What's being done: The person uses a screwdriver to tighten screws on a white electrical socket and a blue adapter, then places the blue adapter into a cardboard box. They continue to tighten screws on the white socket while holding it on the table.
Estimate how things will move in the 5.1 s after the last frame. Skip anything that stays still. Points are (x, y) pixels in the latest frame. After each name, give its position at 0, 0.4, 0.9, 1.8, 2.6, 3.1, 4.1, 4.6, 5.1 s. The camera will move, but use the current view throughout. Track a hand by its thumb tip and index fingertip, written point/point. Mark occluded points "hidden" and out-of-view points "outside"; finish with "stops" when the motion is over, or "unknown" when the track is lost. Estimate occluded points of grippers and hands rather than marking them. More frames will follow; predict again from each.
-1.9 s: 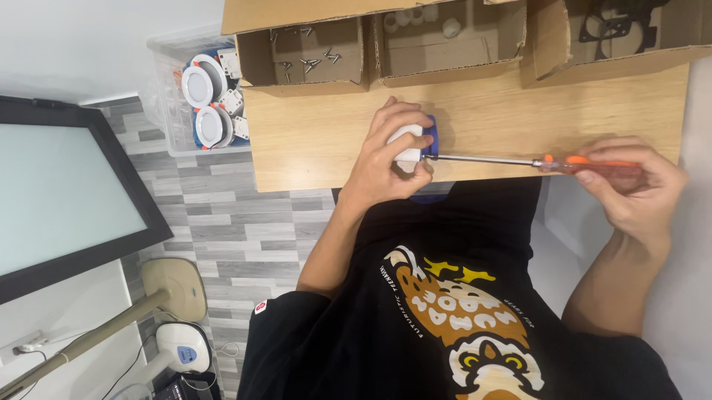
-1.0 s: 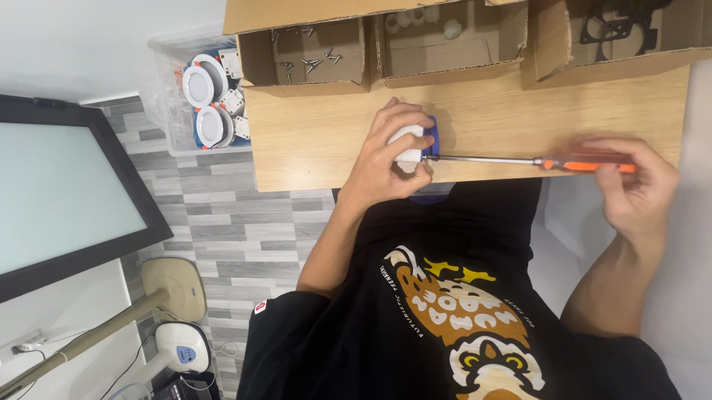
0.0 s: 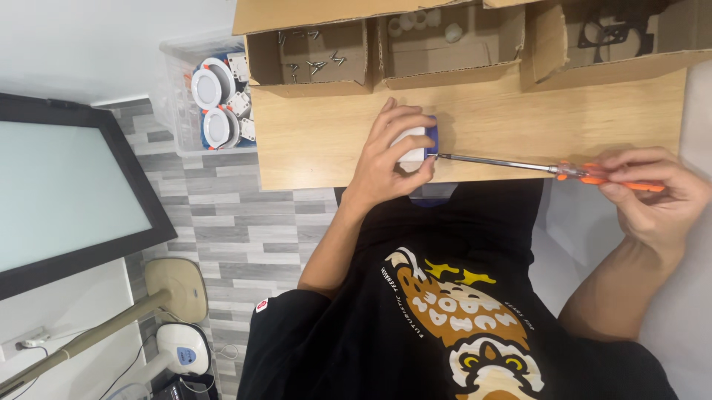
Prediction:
orange-handled screwdriver: (553, 169) (569, 166) (544, 118) (535, 125) (523, 133) (513, 124) (513, 124) (468, 94) (500, 111)
blue socket adapter with flip lid: (431, 137) (435, 140) (435, 140) (441, 144) (443, 142) (518, 171) (197, 89) hidden outside
white square socket base: (409, 144) (411, 142) (411, 142) (418, 150) (419, 156) (430, 138) stops
small metal screw: (432, 156) (396, 123) (338, 67) hidden hidden hidden hidden hidden hidden
left hand: (435, 156)/(431, 150) (425, 149)/(424, 143) (337, 68)/(328, 80) (463, 176)/(450, 120) (468, 172)/(458, 128) (531, 217)/(547, 161) unknown
right hand: (601, 182)/(617, 175) (619, 176)/(637, 172) (579, 120)/(594, 119) (552, 126)/(566, 117) (560, 121)/(567, 119) (537, 141)/(540, 136) outside (485, 118)/(474, 107) (526, 123)/(519, 108)

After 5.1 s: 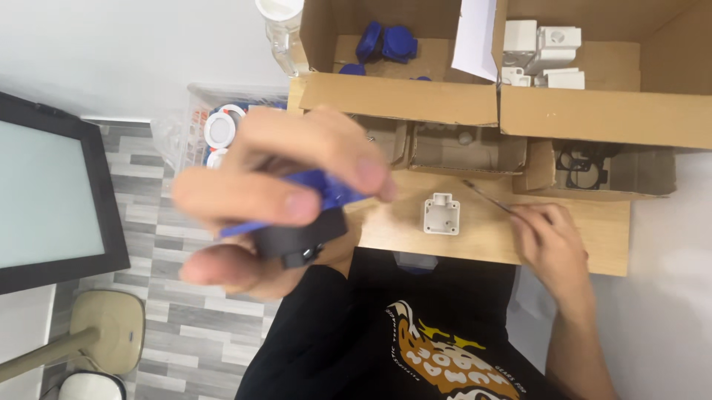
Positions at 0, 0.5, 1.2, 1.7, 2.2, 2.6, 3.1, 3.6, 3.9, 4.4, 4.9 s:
orange-handled screwdriver: (514, 213) (537, 207) (613, 184) (648, 138) (592, 137) (604, 109) (605, 117) (596, 118) (597, 122) (605, 127) (590, 130)
blue socket adapter with flip lid: (300, 213) (449, 169) (482, 161) (492, 104) (459, 86) (456, 71) (470, 76) (469, 68) (471, 63) (457, 69) (462, 79)
left hand: (190, 268)/(297, 211) (434, 175)/(484, 138) (482, 168)/(521, 124) (492, 70)/(522, 74) (482, 56)/(504, 67) (450, 23)/(488, 44) (468, 29)/(501, 52) (468, 21)/(497, 49) (471, 29)/(490, 42) (447, 27)/(482, 41) (450, 32)/(491, 55)
right hand: (517, 220)/(512, 208) (687, 242)/(637, 206) (625, 151)/(582, 161) (652, 109)/(584, 126) (573, 136)/(533, 117) (587, 88)/(564, 89) (570, 96)/(555, 97) (559, 99)/(544, 98) (558, 126)/(539, 101) (562, 114)/(545, 96) (543, 116)/(536, 105)

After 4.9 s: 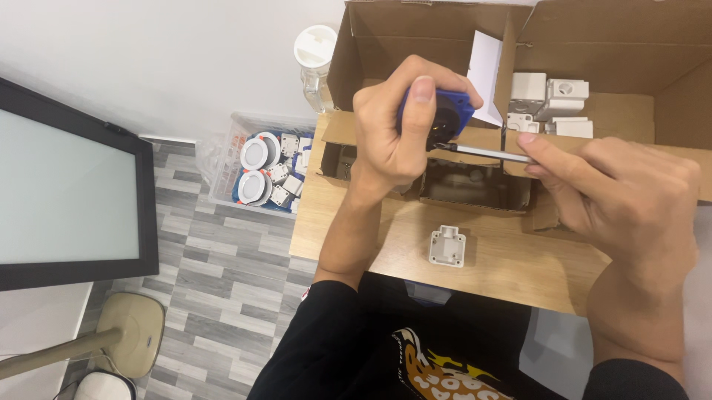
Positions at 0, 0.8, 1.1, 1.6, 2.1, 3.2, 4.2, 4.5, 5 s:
orange-handled screwdriver: (543, 162) (559, 154) (551, 153) (554, 163) (669, 138) (616, 138) (550, 215) (540, 201) (598, 230)
blue socket adapter with flip lid: (439, 117) (451, 113) (447, 102) (452, 119) (378, 96) (431, 82) (518, 117) (509, 132) (514, 167)
left hand: (425, 80)/(467, 98) (434, 70)/(477, 96) (431, 60)/(465, 88) (438, 101)/(479, 91) (374, 140)/(351, 59) (468, 127)/(435, 33) (491, 98)/(554, 67) (479, 113)/(551, 81) (484, 123)/(556, 132)
right hand: (534, 152)/(527, 142) (552, 135)/(548, 133) (547, 140)/(534, 131) (541, 171)/(526, 146) (646, 135)/(644, 112) (592, 128)/(602, 112) (485, 182)/(563, 105) (492, 160)/(545, 119) (533, 225)/(568, 142)

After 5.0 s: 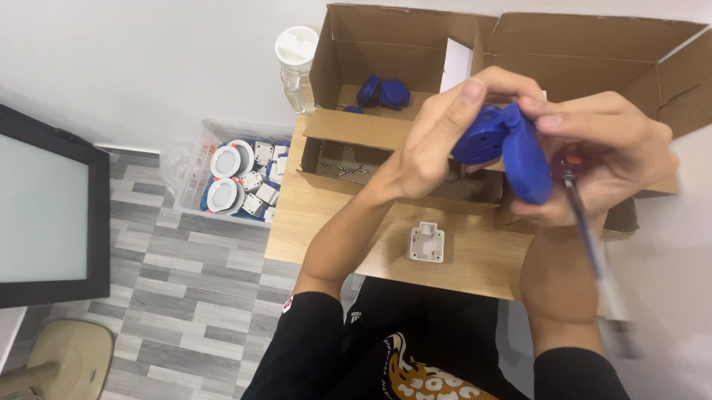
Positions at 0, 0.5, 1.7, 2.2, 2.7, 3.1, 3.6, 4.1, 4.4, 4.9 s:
orange-handled screwdriver: (575, 200) hidden (548, 192) (546, 184) (538, 176) (558, 167) (458, 229) (426, 238) (450, 236) (551, 209)
blue socket adapter with flip lid: (498, 141) (505, 117) (498, 123) (494, 106) (426, 89) (334, 65) (356, 14) (394, 52) (395, 95) (395, 95)
white square socket base: (426, 243) (426, 243) (426, 243) (426, 243) (426, 243) (426, 243) (426, 243) (424, 235) (422, 229) (504, 141)
left hand: (476, 88)/(537, 103) (474, 63)/(544, 83) (500, 136)/(526, 89) (498, 127)/(506, 65) (456, 103)/(442, 63) (262, 28)/(311, 27) (346, 20)/(292, 30) (394, 64)/(370, 46) (385, 70)/(371, 48) (505, 185)/(519, 86)
right hand: (515, 202)/(544, 119) (549, 159)/(538, 97) (513, 127)/(540, 95) (508, 114)/(534, 89) (485, 127)/(526, 89) (507, 133)/(549, 87) (471, 224)/(426, 217) (431, 244)/(408, 226) (447, 253)/(422, 212) (509, 164)/(519, 144)

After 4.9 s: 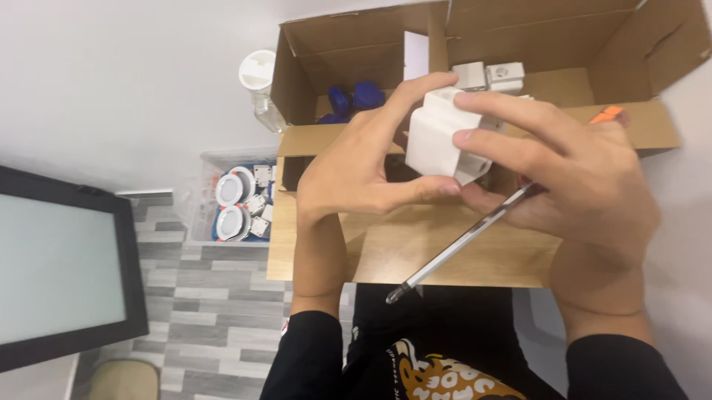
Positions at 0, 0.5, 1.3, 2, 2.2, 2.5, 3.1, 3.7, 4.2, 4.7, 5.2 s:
orange-handled screwdriver: (514, 200) (513, 189) (514, 197) (514, 201) (514, 195) (523, 193) (517, 192) (522, 198) (516, 207) (510, 213) (509, 218)
white square socket base: (447, 138) (440, 129) (447, 147) (447, 144) (441, 132) (449, 100) (450, 122) (462, 125) (461, 125) (461, 128) (458, 131)
left hand: (456, 184)/(453, 77) (438, 187)/(426, 62) (427, 197)/(440, 78) (425, 202)/(431, 73) (429, 186)/(421, 69) (446, 160)/(382, 65) (443, 151)/(410, 103) (441, 174)/(391, 146) (445, 173)/(385, 145) (441, 172)/(383, 163) (439, 173)/(384, 167)
right hand: (465, 158)/(468, 137) (445, 157)/(488, 116) (454, 188)/(493, 138) (472, 195)/(509, 156) (463, 179)/(507, 141) (463, 176)/(521, 126) (470, 168)/(498, 139) (485, 171)/(497, 145) (495, 149)/(487, 161) (483, 141)/(506, 106) (480, 146)/(501, 95)

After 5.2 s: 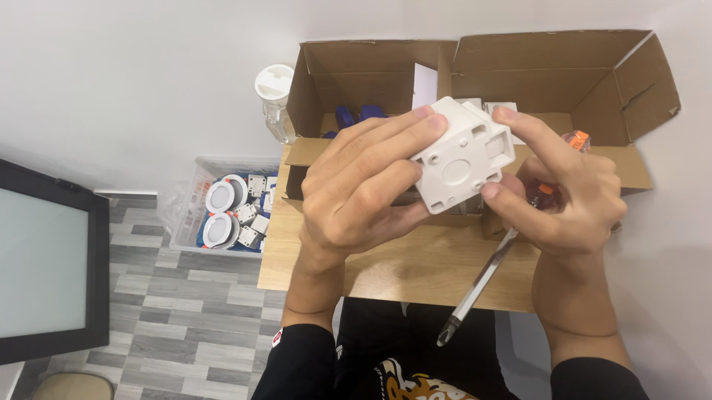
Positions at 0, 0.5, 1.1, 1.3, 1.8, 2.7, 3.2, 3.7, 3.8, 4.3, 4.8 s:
orange-handled screwdriver: (513, 232) (512, 231) (509, 223) (511, 224) (509, 222) (635, 143) (659, 153) (486, 259) (442, 267) (471, 263) (487, 254)
white square socket base: (462, 156) (463, 154) (460, 147) (459, 146) (458, 144) (541, 135) (541, 135) (541, 135) (541, 135) hidden hidden
left hand: (463, 180)/(416, 170) (462, 179)/(417, 170) (461, 175)/(419, 160) (461, 174)/(417, 162) (460, 171)/(418, 158) (491, 139)/(487, 106) (443, 153)/(438, 128) (233, 208)/(220, 205) (249, 232)/(229, 221) (290, 231)/(288, 229) (294, 224)/(289, 218)
right hand: (488, 166)/(512, 122) (494, 159)/(502, 158) (509, 140)/(485, 173) (508, 142)/(486, 170) (510, 136)/(487, 173) (600, 81)/(625, 81) (627, 90)/(634, 98) (459, 278)/(462, 243) (426, 278)/(426, 262) (454, 254)/(454, 252) (466, 247)/(469, 245)

